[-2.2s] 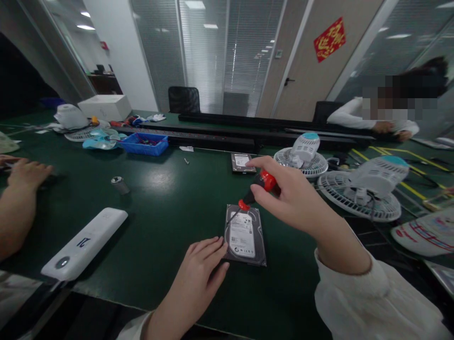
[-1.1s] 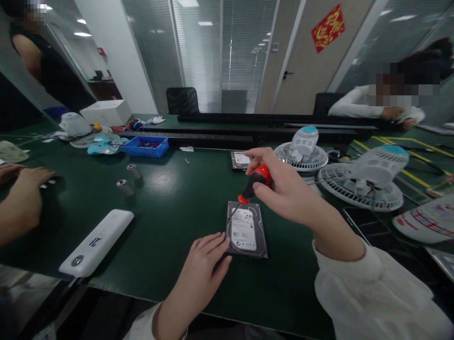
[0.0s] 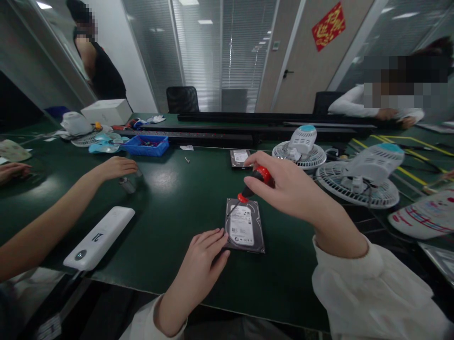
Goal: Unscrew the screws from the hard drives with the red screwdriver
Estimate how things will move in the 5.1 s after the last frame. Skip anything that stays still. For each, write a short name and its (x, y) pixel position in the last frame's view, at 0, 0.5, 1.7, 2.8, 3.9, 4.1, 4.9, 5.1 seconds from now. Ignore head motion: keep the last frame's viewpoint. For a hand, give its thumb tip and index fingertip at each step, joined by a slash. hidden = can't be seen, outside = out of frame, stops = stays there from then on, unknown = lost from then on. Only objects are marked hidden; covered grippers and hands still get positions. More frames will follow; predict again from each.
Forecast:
right hand: (245, 179)/(245, 170) (242, 176)/(248, 168) (247, 175)/(243, 160) (246, 176)/(248, 159) (241, 180)/(237, 159) (245, 178)/(244, 160) (243, 179)/(239, 155) (246, 180)/(243, 166)

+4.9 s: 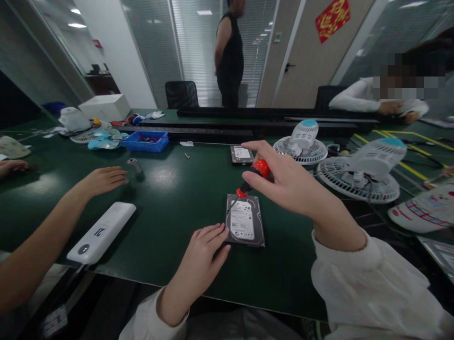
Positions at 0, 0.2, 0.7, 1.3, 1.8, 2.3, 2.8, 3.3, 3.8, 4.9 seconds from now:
red and black screwdriver: (248, 186) (248, 187) (249, 187) (245, 184) (249, 186) (248, 185) (249, 187) (247, 184) (250, 185) (287, 235)
right hand: (243, 173)/(239, 150) (246, 175)/(243, 161) (248, 176)/(241, 149) (250, 175)/(248, 165) (248, 173)/(237, 158) (242, 174)/(243, 151) (244, 171)/(250, 162) (253, 175)/(249, 164) (243, 172)/(251, 163) (284, 245)/(289, 244)

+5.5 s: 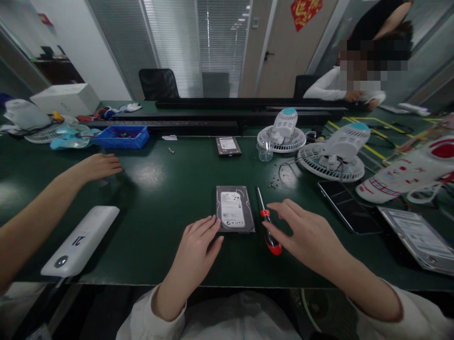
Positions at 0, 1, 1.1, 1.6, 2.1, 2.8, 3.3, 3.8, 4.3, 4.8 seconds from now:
small dark screw: (217, 207) (217, 206) (217, 206) (217, 207) (217, 209) (216, 210) (248, 197) (277, 185) hidden hidden
right hand: (265, 221)/(267, 210) (215, 202)/(217, 203) (215, 203)/(217, 202) (218, 202)/(216, 203) (218, 203)/(218, 204) (217, 205)/(214, 204) (226, 197)/(226, 196) (279, 191)/(280, 190) (280, 187)/(279, 192) (257, 218)/(256, 219)

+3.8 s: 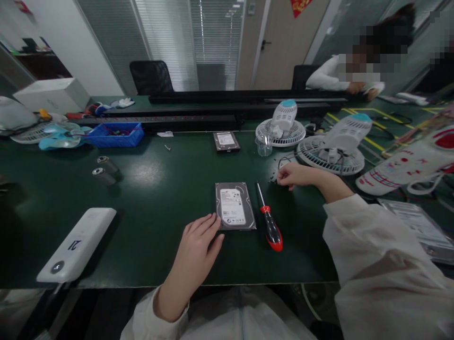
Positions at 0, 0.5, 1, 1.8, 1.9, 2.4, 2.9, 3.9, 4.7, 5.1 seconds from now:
red and black screwdriver: (268, 219) (268, 219) (268, 219) (270, 222) (273, 215) (322, 150) (282, 148) (225, 145) (225, 145) (223, 148)
left hand: (219, 233)/(223, 220) (219, 234)/(224, 220) (217, 234)/(224, 219) (217, 233)/(223, 219) (218, 234)/(223, 220) (219, 236)/(220, 219) (251, 230)/(244, 204) (248, 231)/(240, 205) stops
right hand: (278, 186)/(280, 185) (280, 182)/(279, 188) (258, 214)/(256, 215) (265, 236)/(266, 224) (274, 226)/(275, 218) (344, 136)/(334, 115) unknown

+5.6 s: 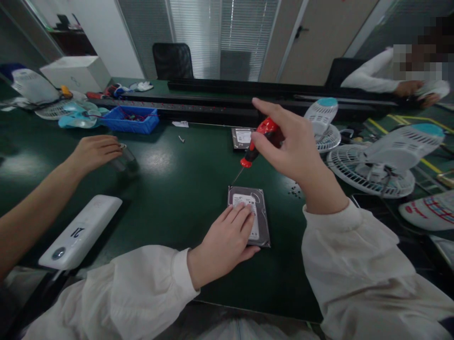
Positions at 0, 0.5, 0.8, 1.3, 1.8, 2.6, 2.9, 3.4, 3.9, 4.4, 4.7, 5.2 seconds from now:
red and black screwdriver: (253, 152) (255, 152) (256, 153) (255, 153) (255, 154) (239, 151) (240, 151) (238, 152) (240, 151) (239, 154) (243, 153) (242, 151)
right hand: (251, 135)/(246, 106) (251, 138)/(249, 111) (249, 141)/(254, 121) (252, 145)/(258, 120) (248, 142)/(254, 124) (242, 146)/(232, 125) (237, 137)/(232, 134) (237, 140)/(225, 116) (243, 141)/(235, 129) (238, 141)/(228, 129) (240, 140)/(236, 123) (244, 140)/(245, 127)

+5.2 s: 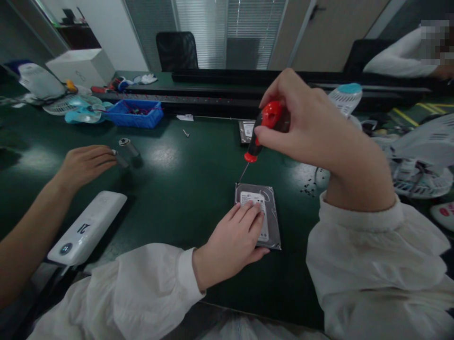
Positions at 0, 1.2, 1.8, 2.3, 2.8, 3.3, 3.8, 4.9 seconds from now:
right hand: (258, 132)/(260, 115) (246, 134)/(249, 106) (250, 132)/(249, 119) (243, 135)/(254, 127) (254, 119)/(251, 114) (261, 130)/(252, 108) (263, 128)/(253, 111) (248, 127)/(250, 116)

